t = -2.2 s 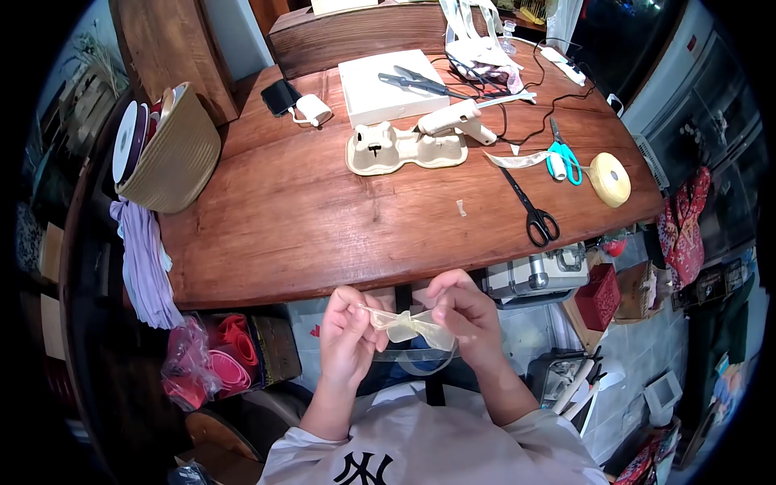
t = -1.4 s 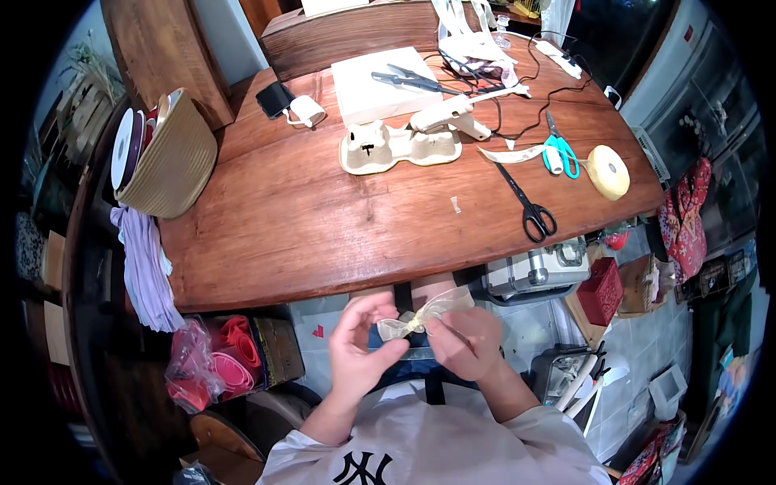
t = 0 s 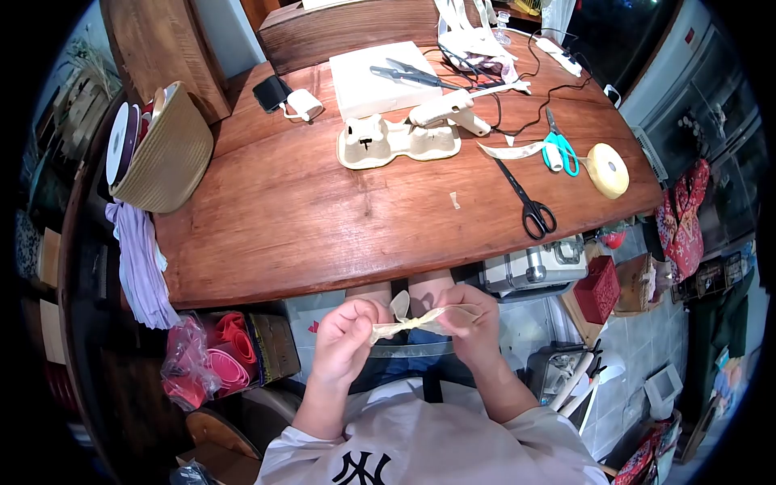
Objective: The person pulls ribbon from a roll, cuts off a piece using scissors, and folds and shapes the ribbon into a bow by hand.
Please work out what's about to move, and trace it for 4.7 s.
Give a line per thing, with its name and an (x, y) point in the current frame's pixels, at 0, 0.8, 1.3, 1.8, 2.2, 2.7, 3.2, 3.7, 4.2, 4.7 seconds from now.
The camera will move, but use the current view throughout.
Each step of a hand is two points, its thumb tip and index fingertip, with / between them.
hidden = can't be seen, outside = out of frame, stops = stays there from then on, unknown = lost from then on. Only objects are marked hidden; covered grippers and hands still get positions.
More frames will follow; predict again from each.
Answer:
sheer pale yellow ribbon piece: (412, 323) (420, 314) (414, 314) (417, 307) (421, 301) (411, 320) (398, 358) (366, 346) (401, 305) (424, 289)
left hand: (365, 321)/(375, 329) (387, 328)/(388, 309) (375, 301)/(375, 314) (357, 289)/(377, 299) (380, 299)/(400, 289) (395, 307)/(392, 301) (266, 316)/(274, 329) (304, 322)/(297, 322) (378, 321)/(376, 313) (323, 317)/(338, 306)
right hand: (435, 316)/(438, 312) (442, 304)/(442, 297) (440, 301)/(440, 294) (469, 299)/(459, 303) (460, 282)/(451, 290) (434, 309)/(439, 286) (519, 303)/(523, 278) (427, 344)/(424, 346) (436, 308)/(437, 301) (516, 292)/(510, 279)

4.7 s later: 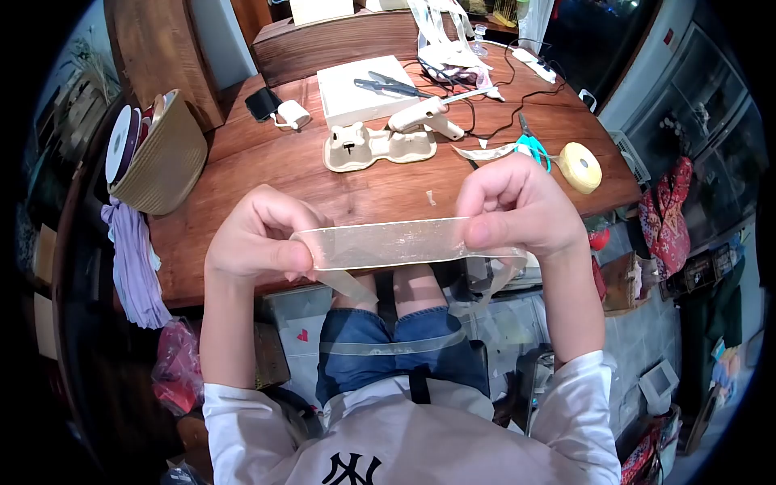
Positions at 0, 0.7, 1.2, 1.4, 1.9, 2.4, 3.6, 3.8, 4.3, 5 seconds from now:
sheer pale yellow ribbon piece: (388, 244) (385, 300) (392, 296) (389, 291) (383, 265) (387, 268) (378, 279) (375, 284) (377, 289) (378, 305)
left hand: (304, 266)/(318, 265) (275, 320)/(298, 314) (340, 296)/(354, 294) (364, 292)/(370, 281) (363, 246)/(348, 243) (376, 257)/(379, 248) (370, 277)/(366, 271) (372, 280)/(366, 277) (360, 279)/(353, 267) (365, 291)/(356, 261)
right hand: (469, 246)/(465, 238) (490, 304)/(465, 309) (434, 283)/(420, 275) (412, 283)/(401, 278) (409, 253)/(402, 240) (402, 274)/(399, 261) (389, 286)/(394, 246) (380, 300)/(387, 262) (381, 313)/(375, 296) (382, 306)/(378, 302)

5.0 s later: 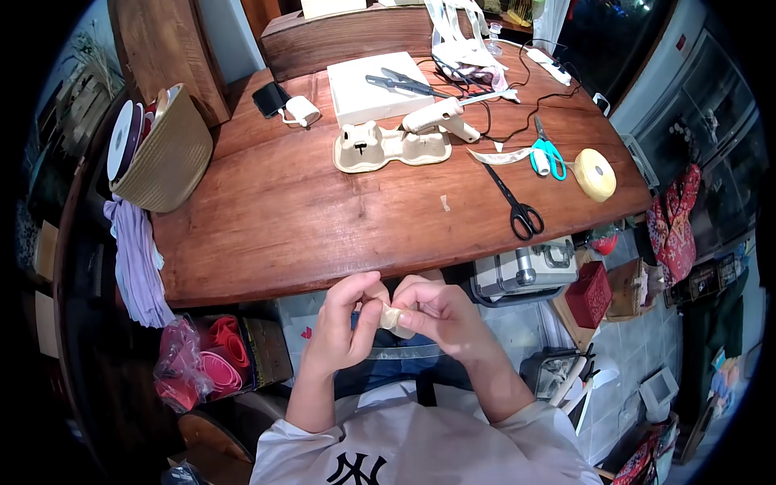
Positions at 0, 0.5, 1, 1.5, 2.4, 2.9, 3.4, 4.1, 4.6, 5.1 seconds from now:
sheer pale yellow ribbon piece: (393, 319) (396, 317) (402, 303) (398, 310) (394, 310) (388, 304) (379, 310) (378, 313) (385, 295) (390, 288)
left hand: (379, 304)/(371, 274) (400, 299)/(401, 281) (395, 310)/(396, 294) (376, 326)/(387, 315) (373, 311)/(370, 306) (366, 307)/(364, 305) (351, 305)/(348, 307) (360, 313)/(352, 311) (367, 294)/(368, 289) (362, 277)/(370, 271)
right hand: (396, 319)/(392, 315) (402, 321)/(392, 318) (415, 302)/(391, 293) (406, 309)/(385, 307) (393, 321)/(405, 290) (406, 300)/(409, 283) (417, 295)/(414, 277) (391, 321)/(391, 311) (408, 296)/(411, 279) (410, 293)/(410, 287)

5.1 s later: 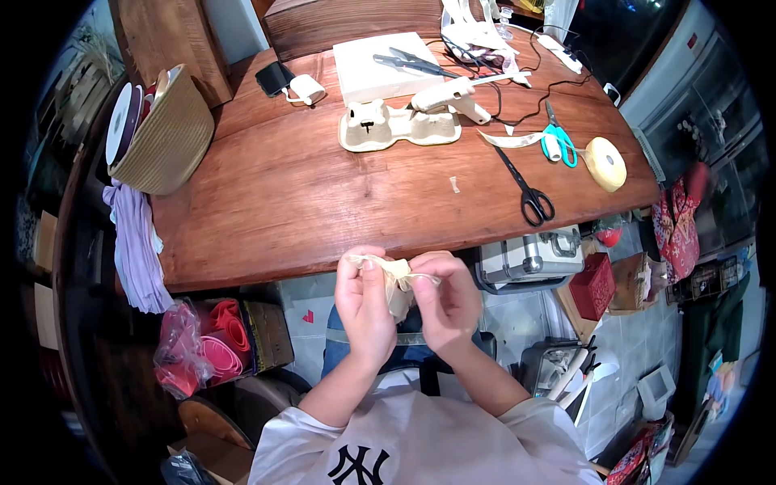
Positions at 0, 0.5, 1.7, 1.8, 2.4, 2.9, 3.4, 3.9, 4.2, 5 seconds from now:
sheer pale yellow ribbon piece: (398, 272) (404, 271) (408, 268) (401, 281) (389, 285) (394, 282) (387, 290) (381, 294) (388, 303) (409, 369)
left hand: (369, 260)/(376, 254) (378, 265)/(396, 261) (395, 292)/(381, 258) (378, 283)/(373, 271) (354, 269)/(360, 288) (367, 284)/(369, 281) (326, 279)/(346, 284) (331, 271)/(348, 278) (348, 283)/(357, 288) (363, 369)/(370, 353)
right hand: (418, 278)/(419, 272) (430, 276)/(436, 272) (428, 255)/(435, 247) (419, 270)/(426, 256) (426, 288)/(432, 275) (428, 273)/(404, 274) (442, 269)/(417, 278) (404, 295)/(394, 264) (427, 281)/(416, 281) (452, 349)/(447, 349)

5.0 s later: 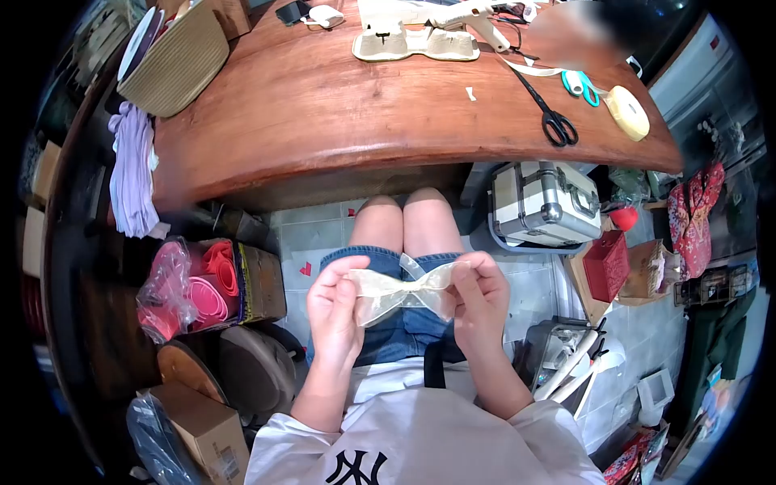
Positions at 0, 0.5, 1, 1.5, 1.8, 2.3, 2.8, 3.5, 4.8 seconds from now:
sheer pale yellow ribbon piece: (405, 287) (394, 361) (420, 368) (421, 361) (416, 361) (442, 358) (409, 365) (417, 353) (417, 351)
left hand: (344, 276)/(358, 263) (340, 351)/(346, 353) (385, 369)/(389, 359) (382, 348)/(382, 345) (380, 350)/(381, 347) (411, 369)/(414, 365) (362, 340)/(373, 345) (382, 331)/(376, 327) (367, 341)/(375, 338)
right hand: (462, 268)/(455, 269) (481, 359)/(466, 329) (470, 348)/(471, 320) (464, 341)/(459, 331) (466, 344)/(460, 333) (484, 320)/(472, 316) (458, 352)/(452, 341) (458, 342)/(459, 329) (467, 326)/(462, 320)

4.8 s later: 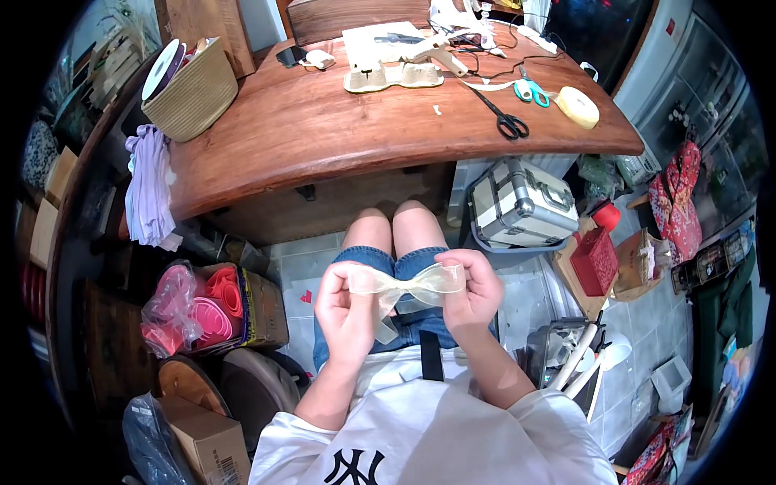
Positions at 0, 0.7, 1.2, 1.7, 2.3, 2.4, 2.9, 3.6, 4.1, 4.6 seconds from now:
sheer pale yellow ribbon piece: (405, 286) (404, 305) (405, 298) (395, 286) (386, 258) (386, 259) (385, 255) (394, 184) (344, 117) (353, 131)
left hand: (362, 272)/(369, 276) (356, 281)/(372, 296) (346, 282)/(368, 293) (349, 263)/(356, 270) (337, 239)/(362, 256) (335, 236)/(361, 256) (362, 244)/(363, 248) (386, 172)/(382, 181) (352, 97)/(319, 91) (313, 108)/(335, 138)
right hand: (444, 263)/(440, 262) (443, 270)/(434, 268) (458, 265)/(460, 257) (438, 250)/(437, 249) (426, 223)/(425, 231) (423, 230)/(426, 234) (422, 214)/(421, 222) (417, 145)/(412, 158) (366, 103)/(363, 125) (387, 104)/(386, 117)

